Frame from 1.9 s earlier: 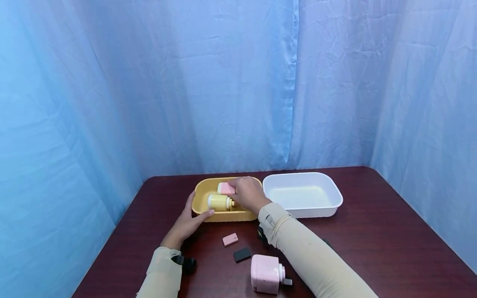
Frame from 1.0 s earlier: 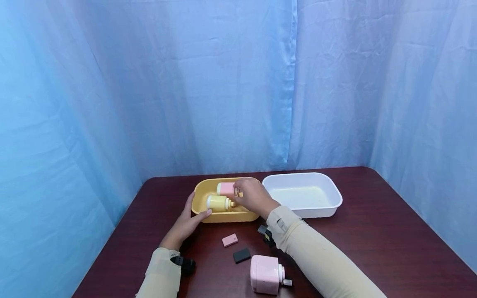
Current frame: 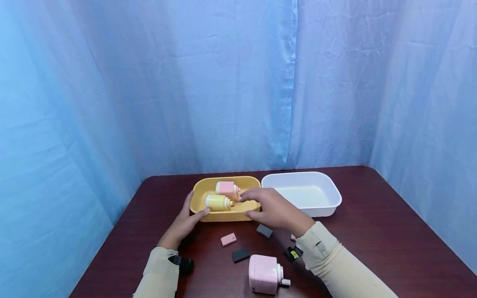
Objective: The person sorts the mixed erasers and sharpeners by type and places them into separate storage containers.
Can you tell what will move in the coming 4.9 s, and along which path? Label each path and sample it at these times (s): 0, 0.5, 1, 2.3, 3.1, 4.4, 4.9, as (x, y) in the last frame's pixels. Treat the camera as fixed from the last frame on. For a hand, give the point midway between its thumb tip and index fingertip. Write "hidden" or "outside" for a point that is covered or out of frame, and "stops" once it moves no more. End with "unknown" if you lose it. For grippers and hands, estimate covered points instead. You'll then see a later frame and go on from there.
large pale pink pencil sharpener: (265, 274) (265, 274) (265, 274) (264, 273) (267, 259) (267, 256) (266, 252)

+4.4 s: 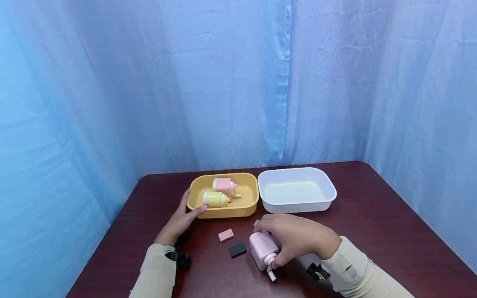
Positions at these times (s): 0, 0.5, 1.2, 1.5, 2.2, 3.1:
large pale pink pencil sharpener: (264, 250) (263, 247) (262, 234) (262, 226) (256, 207) (254, 195)
right hand: (266, 248) (265, 245) (264, 233) (263, 225) (259, 206) (255, 195)

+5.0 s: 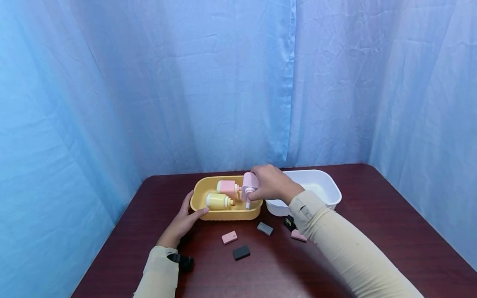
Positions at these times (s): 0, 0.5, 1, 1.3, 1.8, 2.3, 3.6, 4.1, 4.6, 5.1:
large pale pink pencil sharpener: (250, 185) (249, 189) (250, 193) stops
right hand: (253, 187) (254, 192) (254, 196) (254, 197) (253, 197) (253, 197) (322, 177) (334, 187) stops

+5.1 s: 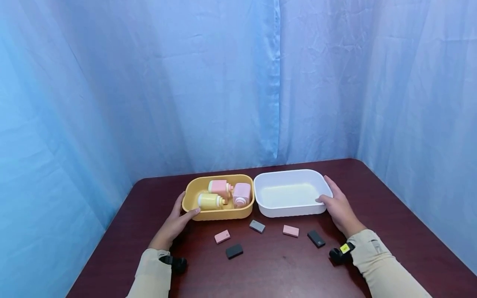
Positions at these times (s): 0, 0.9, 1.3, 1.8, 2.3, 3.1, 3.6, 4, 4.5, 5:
pink eraser: (222, 237) (222, 237) (222, 237) (222, 237) (225, 236) (237, 230) (242, 219) (246, 211) (252, 201) (258, 194)
left hand: (196, 198) (204, 225) (218, 234) (222, 240) (225, 240) (236, 231) (242, 220) (246, 212) (254, 205) (260, 199)

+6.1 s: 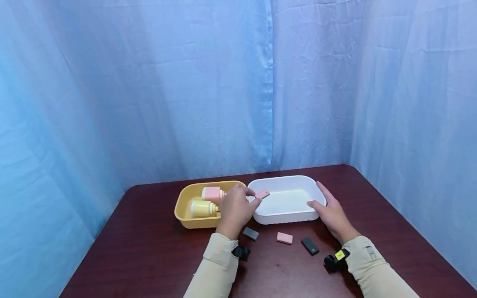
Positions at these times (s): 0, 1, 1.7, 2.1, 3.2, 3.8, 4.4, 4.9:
pink eraser: (262, 195) (264, 200) (264, 205) (264, 208) (266, 211) stops
left hand: (262, 196) (267, 200) (266, 203) (266, 203) (266, 202) (265, 206) (265, 210) (273, 217)

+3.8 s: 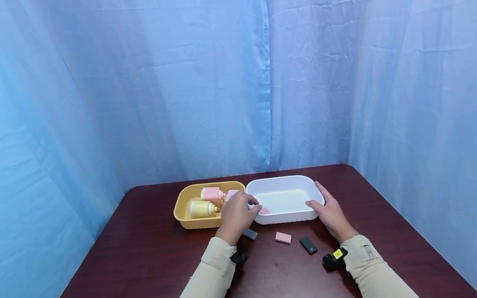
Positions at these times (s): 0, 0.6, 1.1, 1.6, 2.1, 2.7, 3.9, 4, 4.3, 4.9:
left hand: (263, 206) (264, 209) (271, 216) (276, 224) (281, 228) (281, 233) (281, 240) stops

